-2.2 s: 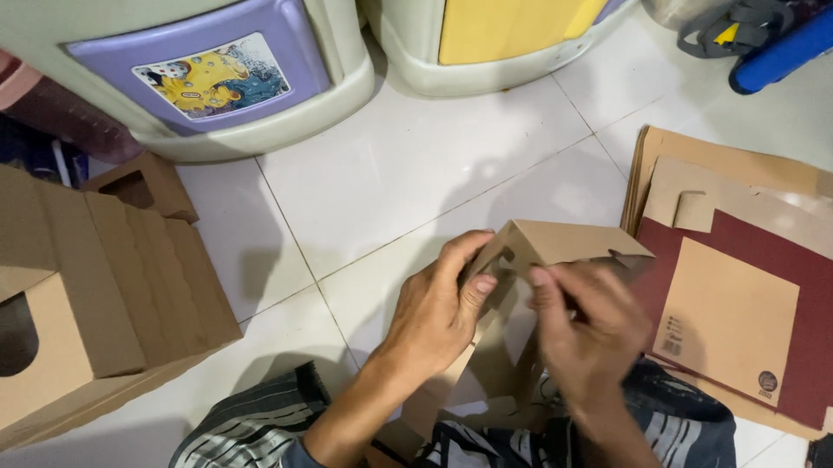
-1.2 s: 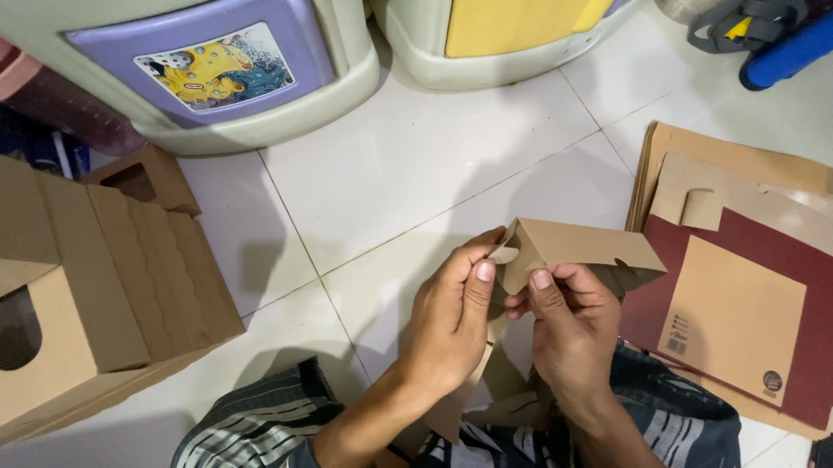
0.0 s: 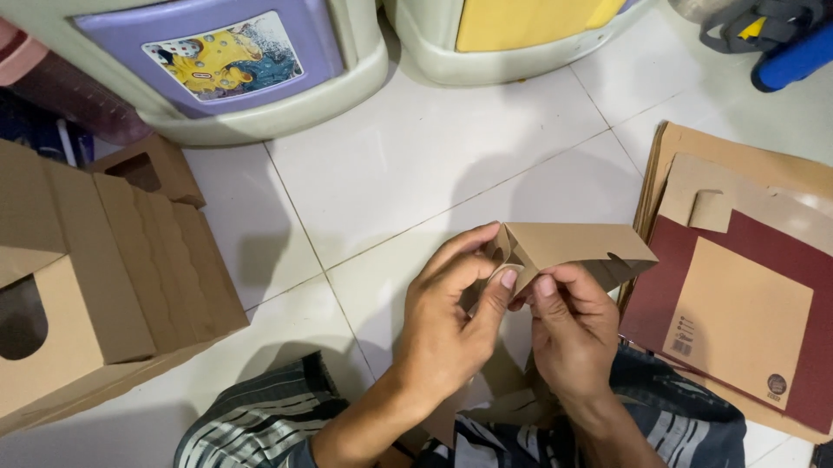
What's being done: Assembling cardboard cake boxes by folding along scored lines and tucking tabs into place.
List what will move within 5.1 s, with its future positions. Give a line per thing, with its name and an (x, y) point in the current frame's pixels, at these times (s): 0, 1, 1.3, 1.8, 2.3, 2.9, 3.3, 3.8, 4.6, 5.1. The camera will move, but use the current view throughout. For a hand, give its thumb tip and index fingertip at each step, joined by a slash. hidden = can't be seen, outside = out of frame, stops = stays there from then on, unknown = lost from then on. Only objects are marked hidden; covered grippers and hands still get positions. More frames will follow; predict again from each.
brown cardboard cake box blank: (534, 257) (540, 261) (542, 263) (540, 263) (544, 266) (550, 252) (521, 275) (455, 245) (476, 209) (470, 231)
left hand: (511, 282)/(505, 291) (519, 291)/(500, 260) (526, 296)/(513, 264) (531, 302)/(519, 260) (528, 301)/(522, 261) (521, 302)/(549, 256) (525, 312)/(537, 235) (397, 253)/(367, 183) (337, 211)/(289, 159) (479, 246)/(487, 237)
right hand: (548, 288)/(536, 273) (535, 283)/(528, 264) (538, 283)/(531, 257) (536, 282)/(528, 256) (534, 290)/(530, 273) (550, 277)/(546, 275) (534, 279)/(526, 281) (607, 260)/(622, 212) (561, 258)/(591, 197) (528, 267)/(546, 222)

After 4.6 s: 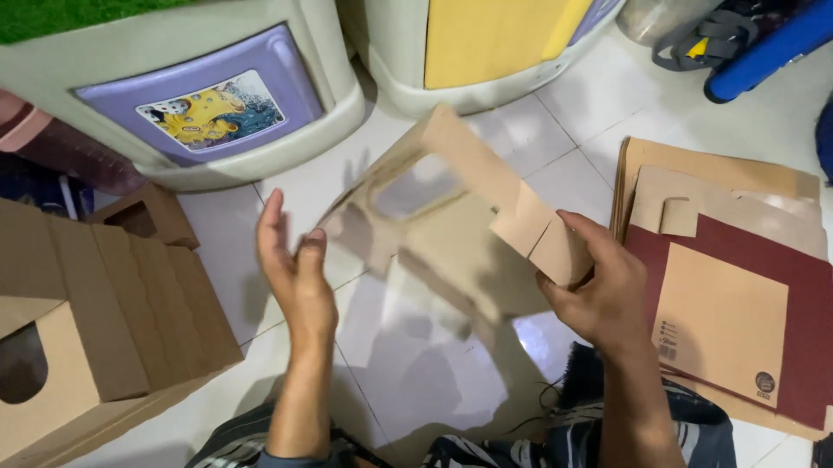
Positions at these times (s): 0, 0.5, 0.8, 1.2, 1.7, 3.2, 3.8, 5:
brown cardboard cake box blank: (456, 227) (451, 249) (440, 253) (422, 242) (433, 237) (502, 267) (512, 273) (511, 276)
left hand: (323, 238)/(276, 192) (461, 263)/(470, 254) (411, 241)/(427, 238) (380, 232)/(402, 226) (398, 236)/(422, 232) (474, 301)/(485, 277) (478, 319)/(492, 295) (496, 321)/(495, 312)
right hand: (539, 270)/(560, 211) (508, 280)/(519, 236) (531, 323)/(548, 227) (541, 303)/(548, 297) (565, 250)/(547, 252) (528, 304)/(521, 292) (527, 311)/(522, 299) (524, 329)/(535, 306)

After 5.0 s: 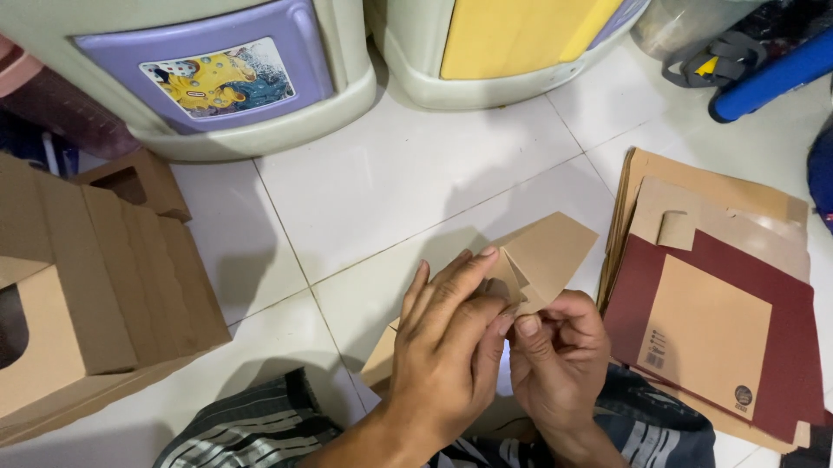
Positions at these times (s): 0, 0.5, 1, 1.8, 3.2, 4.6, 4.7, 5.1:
brown cardboard cake box blank: (521, 276) (527, 293) (535, 297) (545, 295) (556, 287) (477, 265) (483, 251) (470, 269)
left hand: (505, 320)/(504, 312) (508, 330)/(510, 308) (515, 336)/(514, 325) (517, 334)/(531, 276) (537, 342)/(554, 288) (376, 234)/(323, 187) (384, 236)/(368, 221) (450, 263)/(444, 276)
right hand: (530, 330)/(541, 308) (537, 328)/(529, 312) (533, 328)/(530, 318) (549, 327)/(540, 299) (533, 318)/(536, 282) (515, 287)/(565, 270) (509, 289)/(550, 267) (498, 304)/(515, 288)

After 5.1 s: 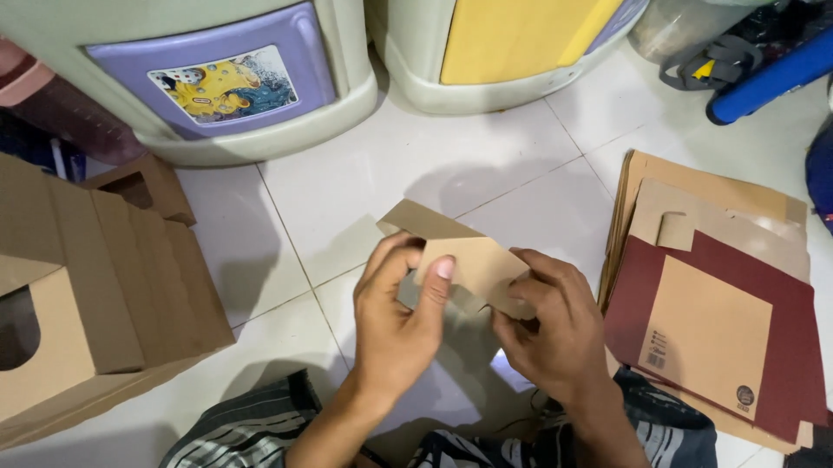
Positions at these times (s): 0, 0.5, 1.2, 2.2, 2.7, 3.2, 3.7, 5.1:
brown cardboard cake box blank: (471, 270) (467, 278) (482, 298) (494, 296) (476, 296) (489, 296) (489, 295) (473, 273)
left hand: (450, 265)/(445, 278) (425, 259)/(435, 274) (447, 277)/(452, 299) (488, 296)/(483, 286) (499, 306)/(498, 294) (500, 307)/(498, 300) (499, 307)/(498, 304) (504, 306)/(499, 308)
right hand: (499, 306)/(516, 290) (536, 327)/(516, 281) (493, 346)/(513, 304) (551, 297)/(550, 279) (555, 293)/(540, 287) (547, 301)/(535, 306) (543, 305)/(534, 313) (529, 303)/(534, 300)

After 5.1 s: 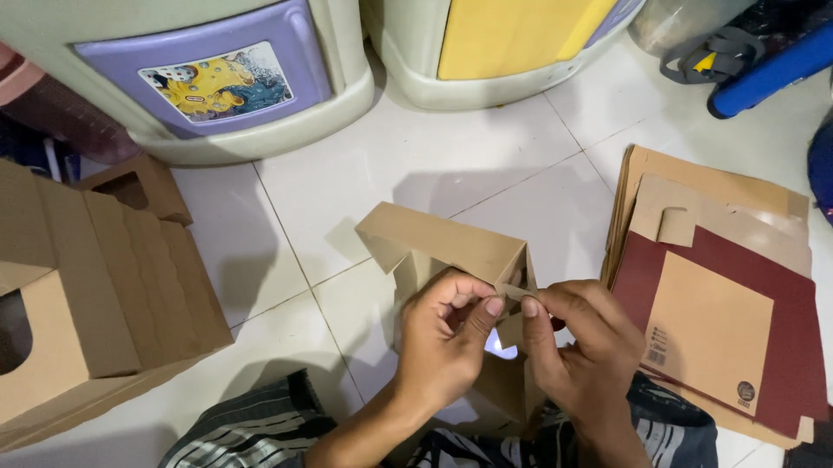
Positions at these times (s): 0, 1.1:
brown cardboard cake box blank: (471, 270) (454, 259)

